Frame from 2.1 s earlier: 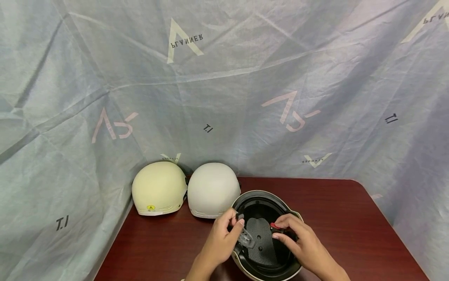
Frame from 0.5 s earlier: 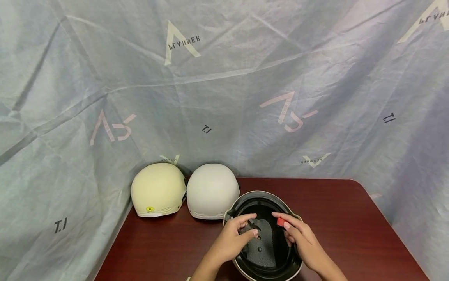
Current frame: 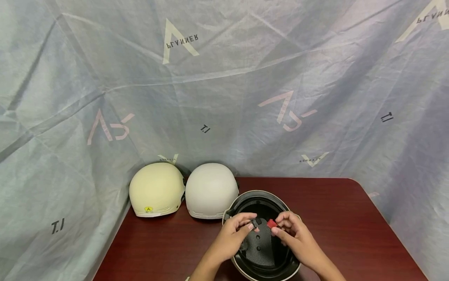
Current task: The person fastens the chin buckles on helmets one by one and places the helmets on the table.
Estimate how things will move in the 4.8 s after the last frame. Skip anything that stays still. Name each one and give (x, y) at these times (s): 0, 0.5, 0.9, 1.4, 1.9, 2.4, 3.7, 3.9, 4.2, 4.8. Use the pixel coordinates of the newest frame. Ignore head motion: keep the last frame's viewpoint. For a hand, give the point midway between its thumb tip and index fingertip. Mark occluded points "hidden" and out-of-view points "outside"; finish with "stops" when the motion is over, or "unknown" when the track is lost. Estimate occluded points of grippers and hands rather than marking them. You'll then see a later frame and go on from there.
cream helmet with chin strap: (262, 236) (263, 236) (263, 236) (263, 236) (264, 236) (263, 236) (260, 240) (260, 240) (259, 241) (254, 242)
left hand: (258, 221) (260, 228) (263, 232) (263, 231) (264, 232) (264, 233) (268, 238) stops
right hand: (277, 226) (279, 227) (282, 226) (280, 226) (286, 232) (286, 231) (288, 229) (287, 229) (285, 230) (281, 231)

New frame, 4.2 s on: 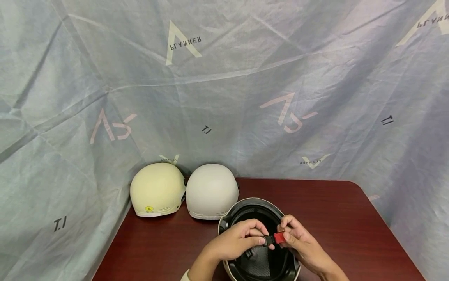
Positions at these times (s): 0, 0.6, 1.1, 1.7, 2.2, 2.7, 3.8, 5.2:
left hand: (269, 239) (269, 236) (270, 238) (267, 236) (264, 231) (261, 232) (256, 248) (257, 236)
right hand: (285, 231) (281, 232) (282, 231) (280, 233) (279, 231) (274, 235) (274, 237) (270, 239)

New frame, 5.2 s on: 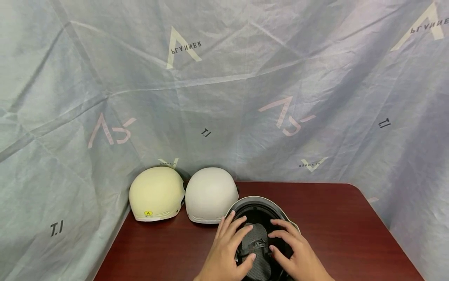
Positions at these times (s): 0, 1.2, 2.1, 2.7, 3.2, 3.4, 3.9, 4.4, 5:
cream helmet with chin strap: (261, 241) (257, 239) (260, 236) (254, 237) (251, 238) (252, 239) (254, 239) (256, 238) (259, 238)
left hand: (257, 239) (245, 227) (238, 224) (235, 219) (238, 216) (240, 215) (244, 215) (255, 217) (260, 221)
right hand: (271, 242) (271, 238) (279, 239) (272, 241) (256, 255) (253, 251) (251, 259) (264, 259) (270, 259)

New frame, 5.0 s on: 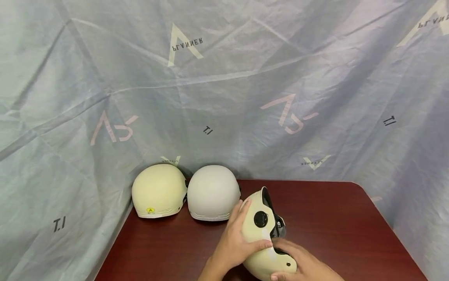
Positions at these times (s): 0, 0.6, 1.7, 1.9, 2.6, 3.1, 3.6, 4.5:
cream helmet with chin strap: (260, 236) (260, 235) (264, 235) (265, 235) (267, 235) (265, 235) (265, 233) (271, 232)
left hand: (262, 220) (261, 217) (259, 215) (254, 212) (257, 215) (254, 215) (258, 215) (267, 210)
right hand: (271, 257) (272, 247) (269, 250) (269, 250) (272, 250) (269, 249) (270, 250) (277, 244)

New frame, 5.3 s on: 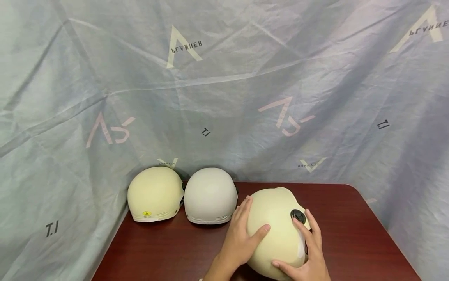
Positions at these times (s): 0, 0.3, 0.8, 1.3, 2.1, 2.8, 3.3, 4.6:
cream helmet with chin strap: (275, 233) (275, 236) (274, 238) (272, 238) (272, 238) (272, 239) (272, 240) (265, 243)
left hand: (262, 210) (264, 211) (266, 216) (266, 230) (269, 229) (277, 227) (281, 227) (284, 229)
right hand: (285, 241) (289, 240) (294, 237) (285, 248) (272, 251) (276, 247) (279, 248) (281, 243)

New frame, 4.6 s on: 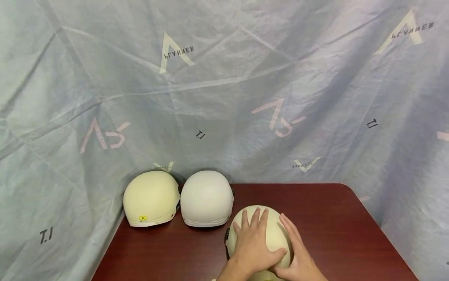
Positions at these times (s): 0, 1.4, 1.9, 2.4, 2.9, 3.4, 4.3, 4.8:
cream helmet with chin strap: (260, 243) (264, 240) (269, 237) (275, 233) (286, 224) (302, 219) (314, 212) (326, 208)
left hand: (279, 228) (266, 249) (269, 249) (272, 241) (284, 229) (292, 224) (251, 217) (267, 232)
right hand: (276, 242) (265, 255) (272, 249) (275, 243) (288, 231) (302, 224) (314, 214) (327, 209)

